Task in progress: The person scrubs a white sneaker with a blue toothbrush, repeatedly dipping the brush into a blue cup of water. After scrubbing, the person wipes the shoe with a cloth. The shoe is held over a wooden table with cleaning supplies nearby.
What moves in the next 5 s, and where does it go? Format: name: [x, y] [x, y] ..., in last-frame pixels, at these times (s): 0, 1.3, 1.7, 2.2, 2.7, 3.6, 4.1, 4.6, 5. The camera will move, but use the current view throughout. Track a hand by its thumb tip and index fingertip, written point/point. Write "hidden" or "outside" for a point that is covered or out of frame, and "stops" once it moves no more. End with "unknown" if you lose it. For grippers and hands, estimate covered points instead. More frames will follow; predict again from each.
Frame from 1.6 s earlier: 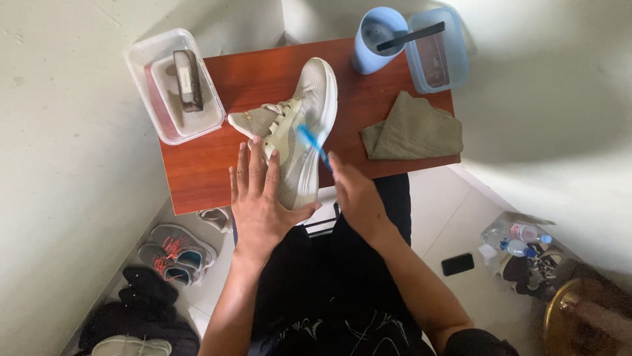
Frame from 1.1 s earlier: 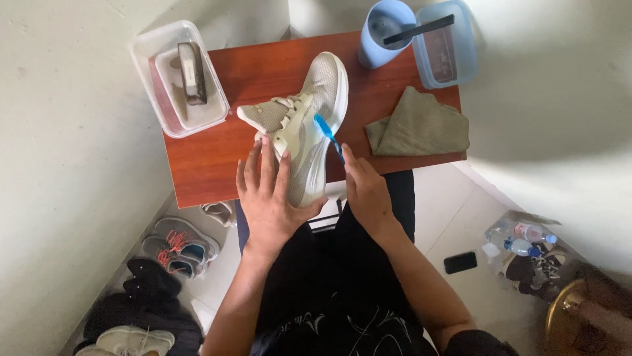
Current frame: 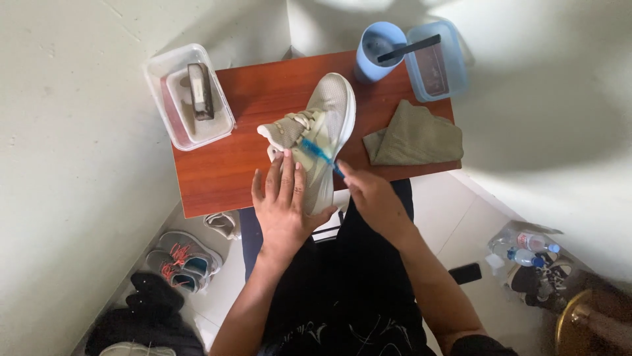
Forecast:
blue toothbrush: [329, 161] [332, 173] [336, 146] [322, 169] [352, 120] [354, 156] [364, 99] [332, 193] [332, 194]
left hand: [334, 203]/[302, 162] [325, 203]/[279, 161] [327, 203]/[280, 162] [324, 203]/[278, 160] [335, 201]/[302, 162] [335, 200]/[306, 159] [335, 204]/[314, 159] [330, 201]/[288, 175] [330, 215]/[277, 199]
right hand: [345, 179]/[335, 167] [344, 189]/[339, 175] [349, 164]/[347, 153] [336, 163]/[345, 173] [361, 138]/[367, 132] [365, 173]/[364, 168] [380, 130]/[375, 104] [339, 205]/[335, 188] [344, 196]/[351, 188]

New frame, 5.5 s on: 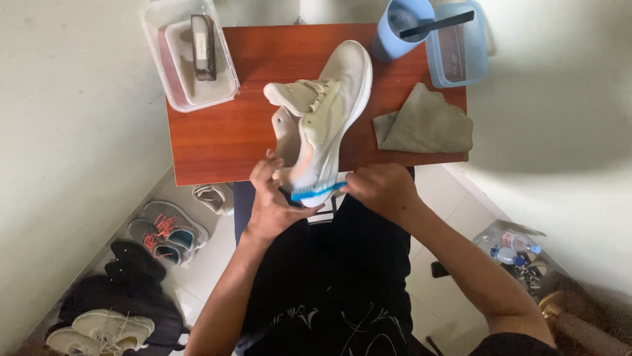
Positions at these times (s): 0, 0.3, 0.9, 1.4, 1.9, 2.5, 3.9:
white sneaker: [324, 122] [329, 123] [330, 122] [327, 121] [330, 120] [317, 103] [305, 87]
blue toothbrush: [328, 189] [351, 175] [330, 187] [345, 170] [339, 160] [334, 177] [434, 38]
left hand: [324, 196]/[285, 171] [328, 199]/[294, 181] [328, 198]/[289, 183] [326, 199]/[280, 173] [331, 196]/[295, 170] [325, 179]/[296, 183] [320, 168]/[297, 147]
right hand: [344, 185]/[356, 182] [364, 172]/[379, 162] [345, 185]/[358, 175] [359, 177]/[373, 170] [353, 166]/[367, 159] [348, 177]/[358, 169] [451, 66]/[454, 59]

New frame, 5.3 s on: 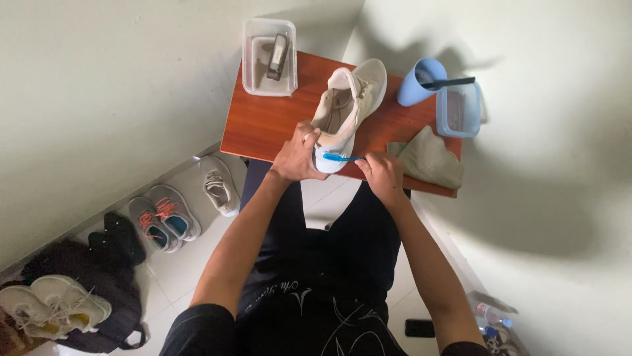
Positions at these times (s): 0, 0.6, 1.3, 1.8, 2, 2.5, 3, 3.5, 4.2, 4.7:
white sneaker: [347, 112] [347, 112] [349, 111] [353, 111] [355, 111] [357, 110] [347, 106] [345, 106] [339, 102] [337, 101]
blue toothbrush: [351, 160] [353, 154] [350, 159] [359, 157] [367, 152] [364, 159] [351, 156] [354, 144] [361, 145] [344, 155]
left hand: [332, 173]/[320, 129] [333, 174]/[324, 131] [336, 173]/[326, 132] [342, 170]/[335, 135] [345, 171]/[345, 142] [340, 155]/[340, 135] [340, 160]/[320, 126] [342, 163]/[314, 126] [338, 164]/[307, 120] [332, 166]/[298, 116]
right hand: [353, 162]/[372, 167] [352, 158]/[373, 161] [352, 163]/[364, 181] [360, 163]/[371, 180] [371, 159]/[375, 180] [369, 166]/[373, 183] [353, 160]/[366, 178] [355, 152]/[368, 170] [365, 149]/[380, 166] [348, 153]/[366, 167]

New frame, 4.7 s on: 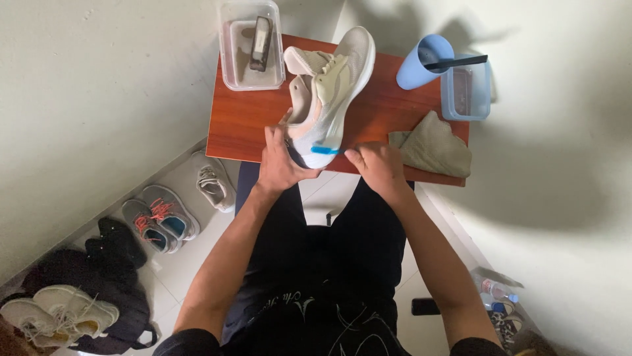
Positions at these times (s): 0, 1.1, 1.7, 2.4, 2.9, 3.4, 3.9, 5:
white sneaker: [328, 96] [330, 112] [332, 112] stops
blue toothbrush: [340, 152] [350, 139] [346, 146] [339, 162] [340, 163] [355, 135] [341, 137] [354, 103]
left hand: [327, 168]/[285, 117] [318, 182]/[291, 135] [321, 183]/[295, 134] [322, 179]/[305, 143] [322, 180]/[306, 143] [320, 180]/[296, 137] [320, 179]/[297, 139] [322, 177]/[301, 143]
right hand: [344, 151]/[365, 163] [357, 141]/[369, 161] [350, 146]/[369, 157] [342, 161]/[360, 155] [344, 162]/[361, 154] [362, 137]/[373, 142] [347, 137]/[365, 142] [360, 109]/[382, 119]

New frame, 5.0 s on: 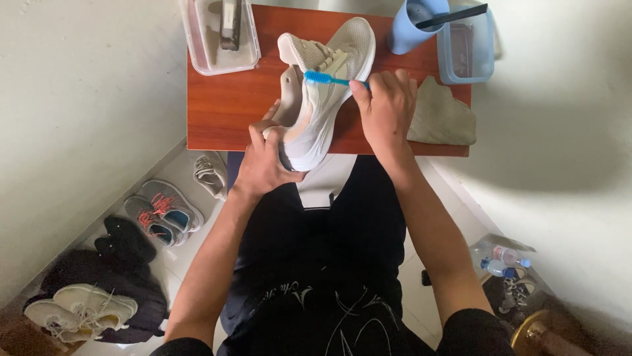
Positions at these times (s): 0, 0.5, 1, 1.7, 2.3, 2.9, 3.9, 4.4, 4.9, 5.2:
blue toothbrush: [340, 81] [329, 98] [351, 83] [335, 126] [348, 105] [331, 130] [367, 77] [383, 77] [406, 90] [375, 112]
left hand: [312, 165]/[285, 131] [313, 166]/[286, 130] [315, 167]/[287, 129] [313, 167]/[282, 127] [310, 173]/[276, 124] [314, 167]/[279, 124] [293, 171]/[265, 129] [311, 168]/[291, 141] [310, 163]/[279, 139] [317, 161]/[300, 147]
right hand: [347, 87]/[373, 97] [338, 101]/[366, 105] [365, 84]/[376, 107] [342, 124]/[356, 127] [355, 106]/[367, 122] [338, 131]/[355, 127] [375, 84]/[387, 109] [389, 91]/[392, 110] [413, 113]/[406, 126] [381, 133]/[379, 132]

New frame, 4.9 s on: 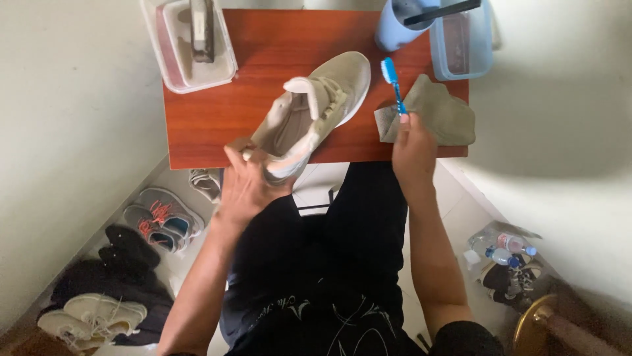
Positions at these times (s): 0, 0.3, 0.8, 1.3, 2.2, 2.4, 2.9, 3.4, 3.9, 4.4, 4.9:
white sneaker: [307, 116] [315, 106] [318, 101] [314, 103] [308, 115] [306, 117] [310, 116] [313, 111] [315, 103] [315, 106] [317, 119]
blue toothbrush: [397, 92] [365, 117] [347, 156] [341, 164] [353, 90] [354, 76] [354, 59] [403, 58] [426, 19] [433, 32] [406, 51]
left hand: [299, 177]/[262, 156] [308, 171]/[287, 160] [313, 177]/[309, 144] [305, 171]/[308, 146] [311, 200]/[293, 165] [304, 173]/[279, 132] [316, 114]/[317, 103] [320, 95]/[328, 80] [365, 90]/[361, 75] [320, 105]/[328, 86] [318, 116]/[329, 103]
right hand: [405, 117]/[400, 130] [372, 140]/[371, 136] [352, 173]/[341, 173] [343, 181]/[334, 181] [363, 115]/[361, 95] [368, 103]/[362, 83] [375, 94]/[368, 66] [414, 86]/[419, 81] [438, 30]/[439, 37] [456, 59]/[451, 56] [417, 68]/[417, 68]

